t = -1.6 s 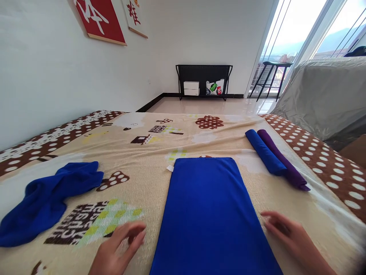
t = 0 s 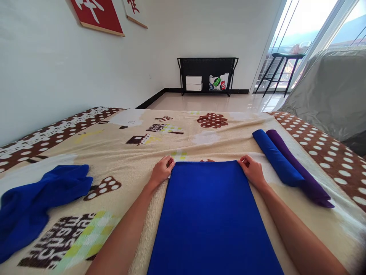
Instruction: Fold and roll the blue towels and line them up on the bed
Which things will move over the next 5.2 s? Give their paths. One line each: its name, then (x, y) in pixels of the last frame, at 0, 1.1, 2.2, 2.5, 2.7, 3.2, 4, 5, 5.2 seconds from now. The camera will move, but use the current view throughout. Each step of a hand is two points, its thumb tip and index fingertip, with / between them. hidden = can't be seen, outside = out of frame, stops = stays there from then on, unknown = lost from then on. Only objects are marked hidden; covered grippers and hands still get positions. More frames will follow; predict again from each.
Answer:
left hand: (176, 162)/(173, 164) (176, 162)/(173, 164) (192, 172)/(187, 161) (188, 170)/(182, 159) (204, 178)/(206, 164) (207, 182)/(208, 166) (206, 183)/(208, 166) (193, 181)/(195, 164) (183, 179)/(183, 164)
right hand: (237, 160)/(240, 163) (233, 162)/(237, 163) (219, 174)/(220, 161) (227, 169)/(233, 157) (214, 177)/(211, 162) (211, 181)/(207, 166) (212, 181)/(207, 167) (221, 179)/(215, 166) (227, 179)/(222, 165)

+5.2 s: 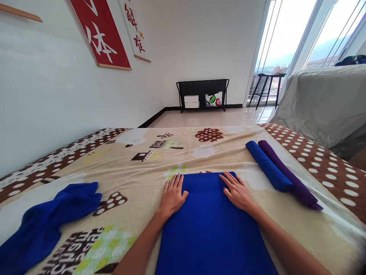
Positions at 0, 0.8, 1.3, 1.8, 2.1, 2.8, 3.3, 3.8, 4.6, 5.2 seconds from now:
blue towel with white tag: (212, 222) (211, 223) (210, 224) (210, 229) (210, 230) (210, 236) stops
left hand: (184, 191)/(184, 176) (203, 190)/(205, 176) (189, 190)/(190, 176) (185, 193)/(186, 179) (204, 195)/(204, 180) (192, 205)/(195, 187) (179, 223)/(187, 201) (202, 255)/(210, 221) outside/(178, 249) outside/(212, 251)
right hand: (225, 188)/(220, 175) (209, 190)/(203, 177) (220, 188)/(215, 176) (223, 189)/(222, 178) (202, 196)/(201, 185) (221, 205)/(216, 188) (240, 218)/(231, 197) (221, 255)/(208, 225) outside/(253, 246) outside/(206, 259)

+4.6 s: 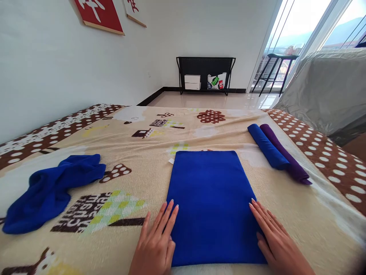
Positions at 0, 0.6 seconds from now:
left hand: (169, 235)/(182, 207) (201, 240)/(212, 211)
right hand: (256, 232)/(249, 206) (215, 237)/(206, 216)

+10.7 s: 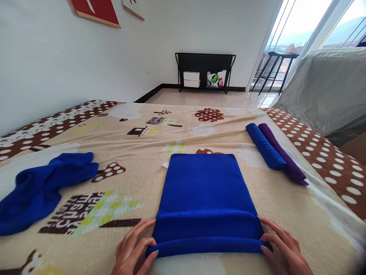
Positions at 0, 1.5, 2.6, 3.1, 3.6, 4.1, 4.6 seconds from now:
right hand: (263, 248)/(263, 241) (221, 231)/(220, 209) (264, 247)/(258, 232) (271, 251)/(265, 241) (243, 254)/(229, 244) (251, 245)/(246, 223) (220, 238)/(221, 212)

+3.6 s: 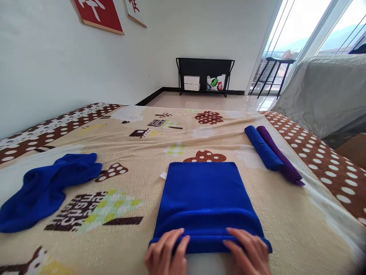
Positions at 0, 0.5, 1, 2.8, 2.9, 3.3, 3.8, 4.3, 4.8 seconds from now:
right hand: (242, 250)/(228, 240) (249, 242)/(244, 220) (219, 235)/(221, 210) (259, 242)/(252, 228) (258, 241)/(253, 227) (262, 243)/(256, 230) (248, 253)/(232, 238) (247, 246)/(235, 226) (224, 240)/(223, 217)

